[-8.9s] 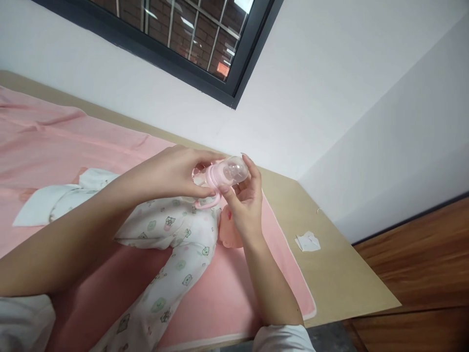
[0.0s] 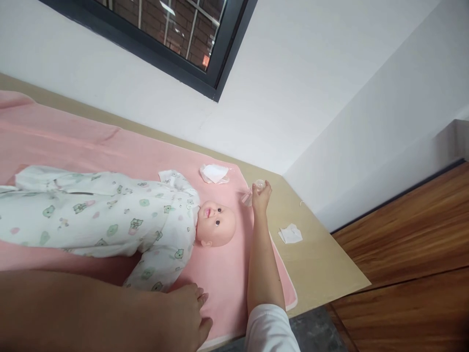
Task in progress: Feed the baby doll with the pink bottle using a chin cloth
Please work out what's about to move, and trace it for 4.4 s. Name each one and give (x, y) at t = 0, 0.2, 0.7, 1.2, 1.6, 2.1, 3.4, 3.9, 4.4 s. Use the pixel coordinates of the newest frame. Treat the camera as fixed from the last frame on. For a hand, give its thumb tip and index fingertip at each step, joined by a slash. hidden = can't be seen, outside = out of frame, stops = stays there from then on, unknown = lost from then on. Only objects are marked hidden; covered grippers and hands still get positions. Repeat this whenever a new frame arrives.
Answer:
pink baby bottle: (250, 197) (250, 196) (252, 197) (253, 179) (217, 180) (202, 183) (198, 191) stops
clear bottle cap: (259, 186) (259, 186) (260, 187) (267, 172) (239, 176) (221, 178) (215, 191) (214, 193) (212, 195)
left hand: outside/(202, 331) outside/(205, 338) (182, 348)/(210, 331) (218, 282)/(216, 284) (200, 180)/(208, 157) (194, 194)/(217, 161) (179, 193)/(207, 184) (178, 194)/(207, 185) (179, 193)/(204, 187)
right hand: (255, 184)/(265, 179) (254, 187)/(264, 182) (254, 188)/(265, 181) (258, 173)/(270, 165) (223, 190)/(236, 157) (194, 197)/(217, 156) (196, 201)/(195, 178) (196, 203)/(193, 181) (195, 203)/(191, 180)

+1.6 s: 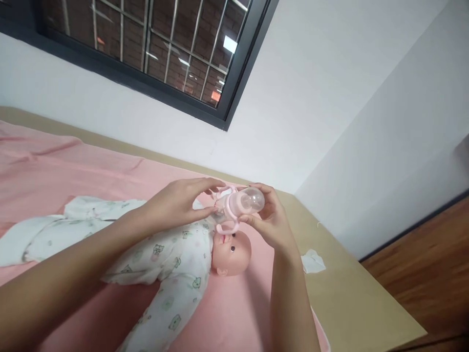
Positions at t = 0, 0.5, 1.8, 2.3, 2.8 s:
pink baby bottle: (230, 205) (216, 208) (212, 216) stops
clear bottle cap: (251, 200) (235, 204) (230, 216) (229, 219) (227, 220)
left hand: (217, 207)/(222, 185) (211, 219)/(231, 188) (196, 219)/(222, 209) (195, 219)/(222, 210) (196, 219)/(219, 212)
right hand: (238, 217)/(249, 185) (213, 224)/(232, 186) (214, 228)/(213, 206) (214, 229)/(211, 208) (213, 230)/(209, 208)

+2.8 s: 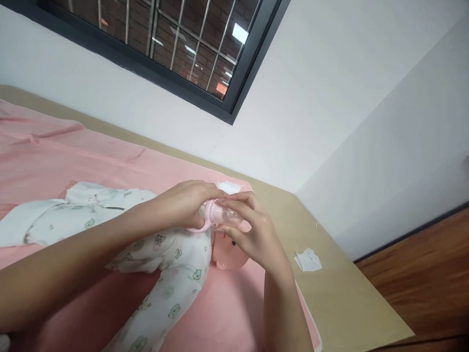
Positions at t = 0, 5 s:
clear bottle cap: (232, 216) (256, 217)
right hand: (218, 225)/(215, 203) (252, 218)/(269, 212)

